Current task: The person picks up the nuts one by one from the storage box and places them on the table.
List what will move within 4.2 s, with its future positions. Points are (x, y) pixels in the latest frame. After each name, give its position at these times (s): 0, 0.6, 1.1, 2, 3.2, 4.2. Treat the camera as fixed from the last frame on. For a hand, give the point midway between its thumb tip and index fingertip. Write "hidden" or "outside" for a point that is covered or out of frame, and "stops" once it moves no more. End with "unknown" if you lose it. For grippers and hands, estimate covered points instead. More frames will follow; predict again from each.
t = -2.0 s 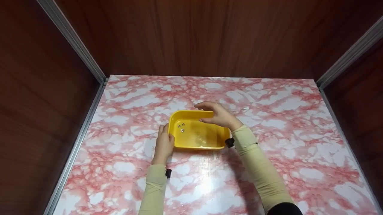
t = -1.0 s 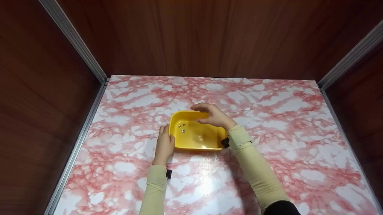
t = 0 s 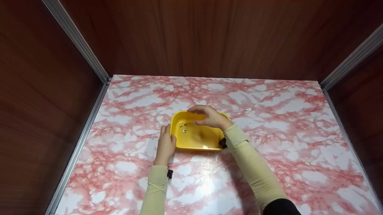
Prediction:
right hand: (194, 115) (191, 116) (191, 117) (190, 120) (188, 124) (189, 126)

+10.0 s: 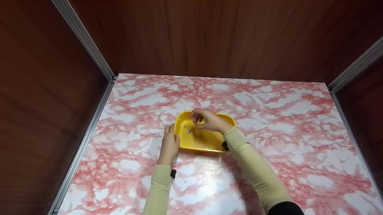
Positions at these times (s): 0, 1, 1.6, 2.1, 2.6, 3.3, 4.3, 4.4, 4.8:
small silver metal nut: (196, 125) (197, 121) (199, 119) (202, 119) (208, 120) (218, 121) (231, 123) (233, 124) (239, 126)
right hand: (195, 120) (197, 117) (199, 115) (202, 114) (208, 115) (218, 116) (231, 119) (233, 119) (238, 122)

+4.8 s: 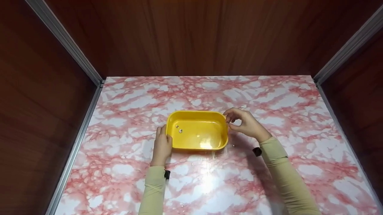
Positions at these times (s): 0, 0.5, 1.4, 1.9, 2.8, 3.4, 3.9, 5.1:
small silver metal nut: (229, 123) (236, 127) (244, 133) (245, 137) (244, 144) stops
right hand: (229, 118) (235, 122) (244, 128) (245, 133) (244, 140) (243, 141) stops

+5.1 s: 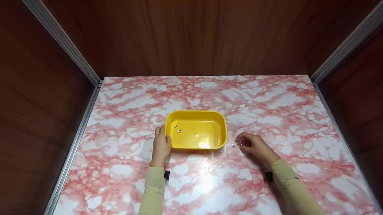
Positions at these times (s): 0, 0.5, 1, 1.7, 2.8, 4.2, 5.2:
right hand: (240, 142) (240, 141) (240, 141) (241, 142) (244, 139) (242, 127) (233, 119)

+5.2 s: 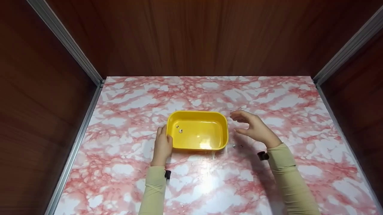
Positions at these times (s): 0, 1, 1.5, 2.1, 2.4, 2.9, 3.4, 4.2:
right hand: (235, 120) (222, 117) (216, 118) (210, 116) (207, 116) (200, 116) (195, 116) (188, 118)

